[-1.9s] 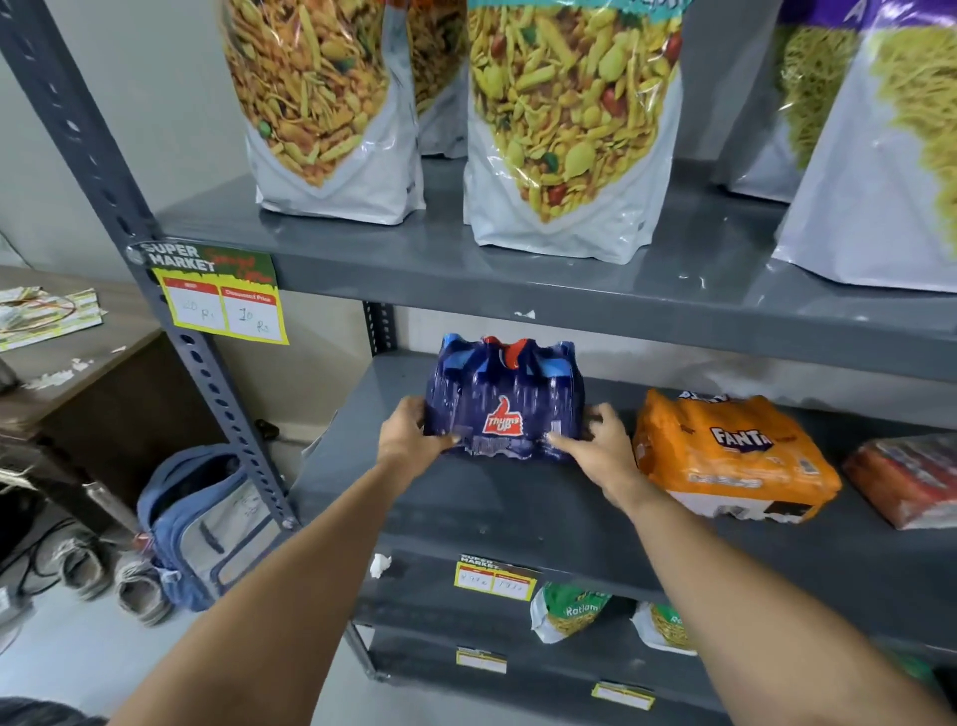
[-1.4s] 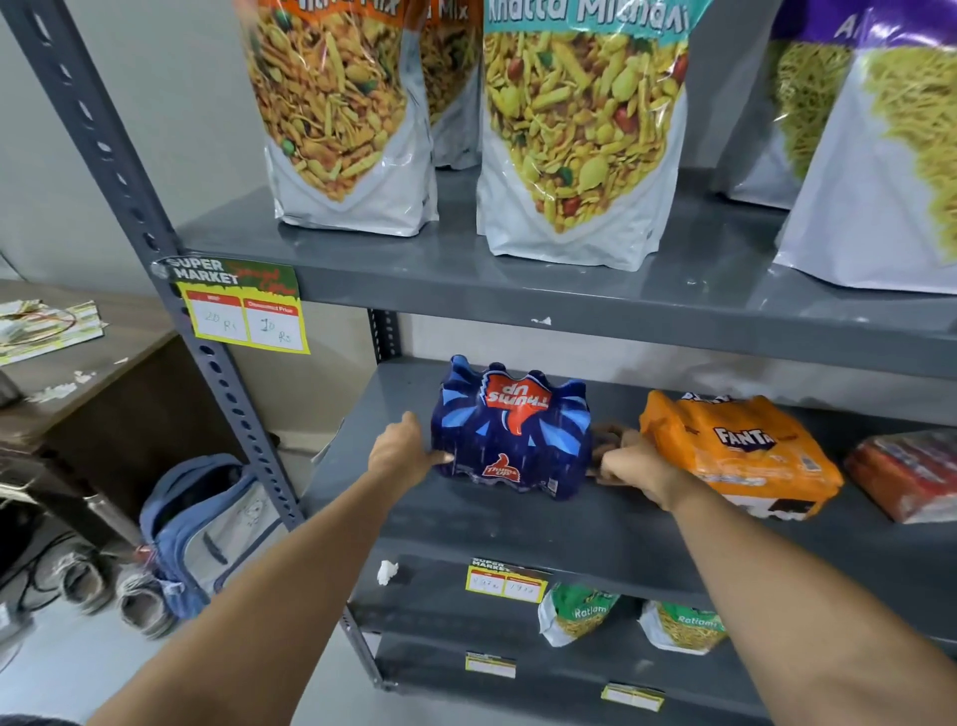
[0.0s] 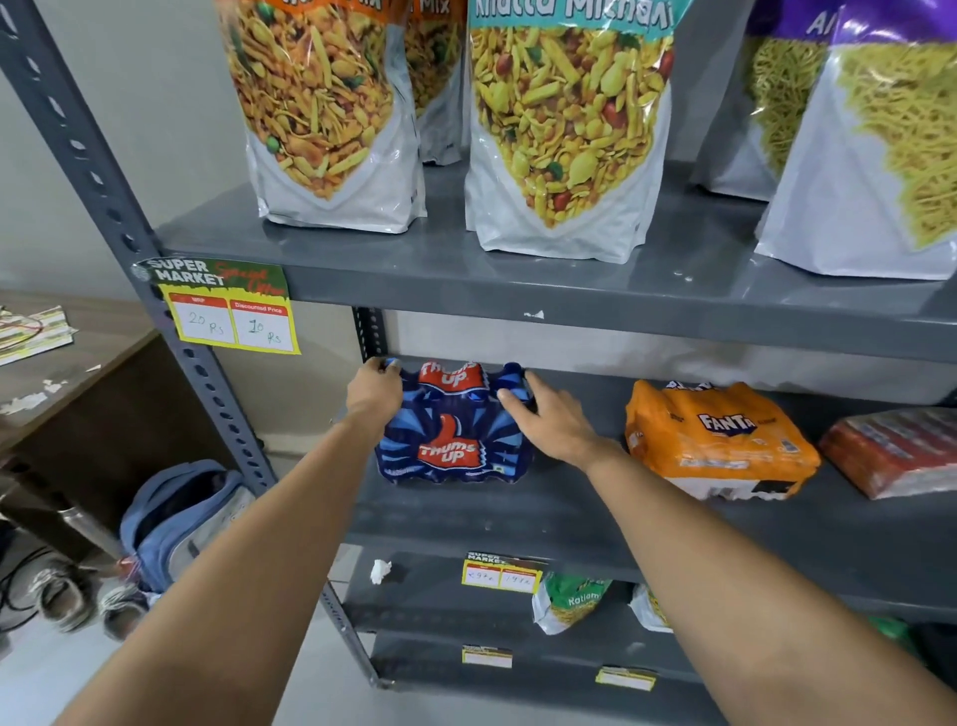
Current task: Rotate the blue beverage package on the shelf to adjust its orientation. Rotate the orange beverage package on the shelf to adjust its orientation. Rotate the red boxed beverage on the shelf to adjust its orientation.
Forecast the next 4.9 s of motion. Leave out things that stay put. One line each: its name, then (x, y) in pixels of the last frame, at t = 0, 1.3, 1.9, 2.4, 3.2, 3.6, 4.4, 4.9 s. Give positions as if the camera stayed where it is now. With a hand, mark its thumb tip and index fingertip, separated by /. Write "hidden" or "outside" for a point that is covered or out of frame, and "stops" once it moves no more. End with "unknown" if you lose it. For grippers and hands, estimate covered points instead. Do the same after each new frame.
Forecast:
blue Thums Up bottle pack: (452, 424) (359, 441) stops
orange Fanta bottle pack: (719, 439) (724, 443) (722, 448) (739, 453) (728, 478) stops
red Maaza juice box pack: (894, 452) (894, 452) (894, 452) (894, 452) (894, 452) (894, 452) (867, 448) (909, 482)
left hand: (391, 362)/(389, 366) (702, 441)/(666, 457) (687, 459)/(686, 484) (747, 427)/(725, 420) (688, 401)/(662, 409) (710, 411)/(680, 405) (938, 448)/(894, 460) (940, 490)/(920, 471)
right hand: (498, 391)/(512, 388) (790, 453)/(790, 463) (837, 497)/(801, 448) (803, 502)/(780, 496) (811, 462)/(807, 444) (896, 472)/(879, 457) outside outside

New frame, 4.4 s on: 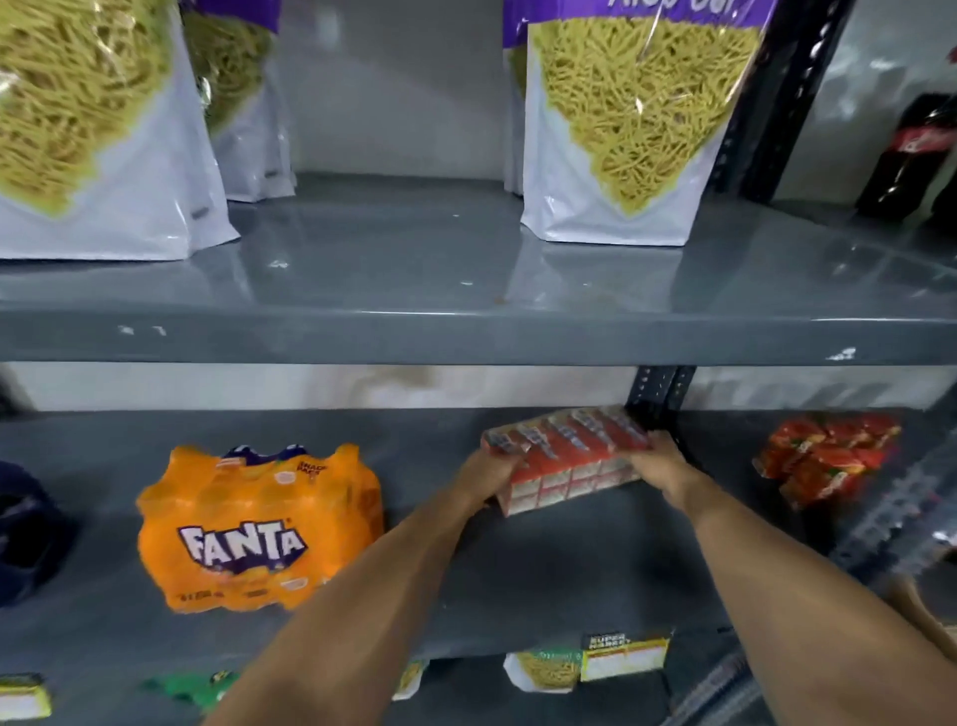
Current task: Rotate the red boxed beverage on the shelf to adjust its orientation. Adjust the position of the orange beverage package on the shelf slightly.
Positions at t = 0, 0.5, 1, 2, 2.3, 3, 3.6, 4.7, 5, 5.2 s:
orange Fanta bottle pack: (259, 527) (259, 527) (259, 527) (259, 527) (259, 527) (259, 527) (259, 527) (337, 542) stops
red Maaza juice box pack: (567, 457) (598, 487) (586, 488) (595, 505) (608, 521) (621, 538) (614, 537) (640, 528) stops
left hand: (534, 453)/(520, 470) (529, 499)/(511, 480) (596, 479)/(564, 468) (565, 477)/(534, 516) (558, 493)/(547, 522) (565, 502)/(548, 533) (521, 490)/(500, 503) (287, 467)/(277, 514) (285, 467)/(283, 518) (184, 448)/(180, 501)
right hand: (600, 452)/(619, 449) (650, 532)/(676, 475) (708, 545)/(664, 534) (647, 469)/(663, 460) (668, 493)/(688, 489) (684, 514)/(708, 516) (679, 514)/(689, 501) (398, 475)/(415, 442) (399, 471)/(409, 460) (356, 442)/(381, 455)

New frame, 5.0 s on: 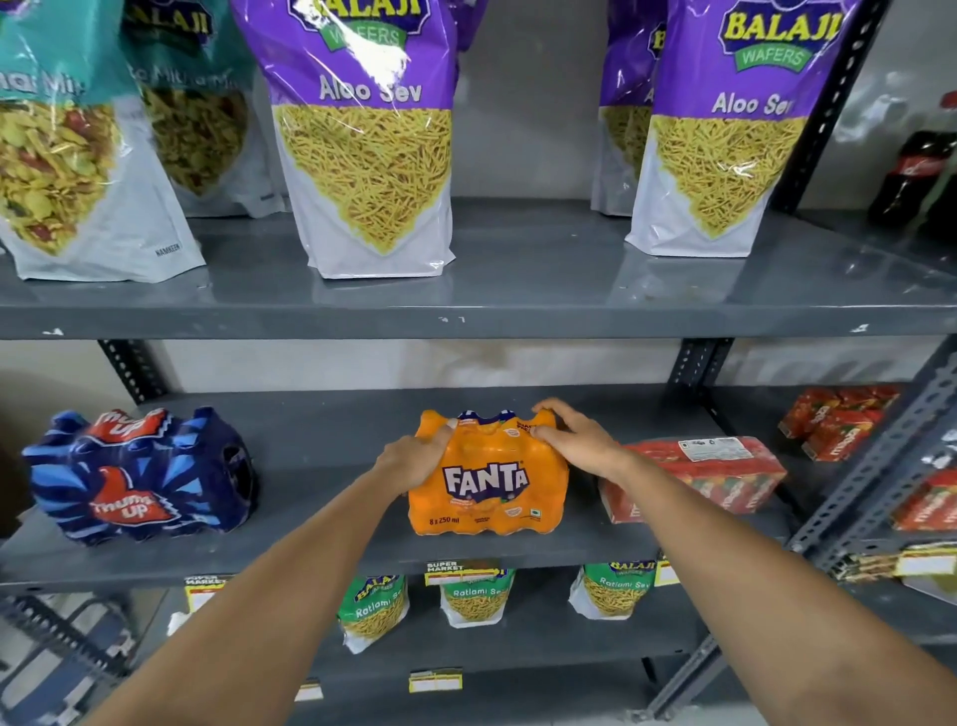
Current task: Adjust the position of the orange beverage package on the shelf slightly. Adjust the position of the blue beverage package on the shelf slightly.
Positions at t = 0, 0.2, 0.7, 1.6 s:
blue Thums Up bottle pack: (139, 473) (139, 473) (105, 484) (205, 490)
left hand: (452, 420)/(437, 461) (381, 407)/(372, 446) (66, 436)/(48, 448) (180, 444)/(173, 465)
right hand: (528, 423)/(528, 417) (495, 403)/(504, 415) (201, 445)/(203, 420) (300, 449)/(307, 446)

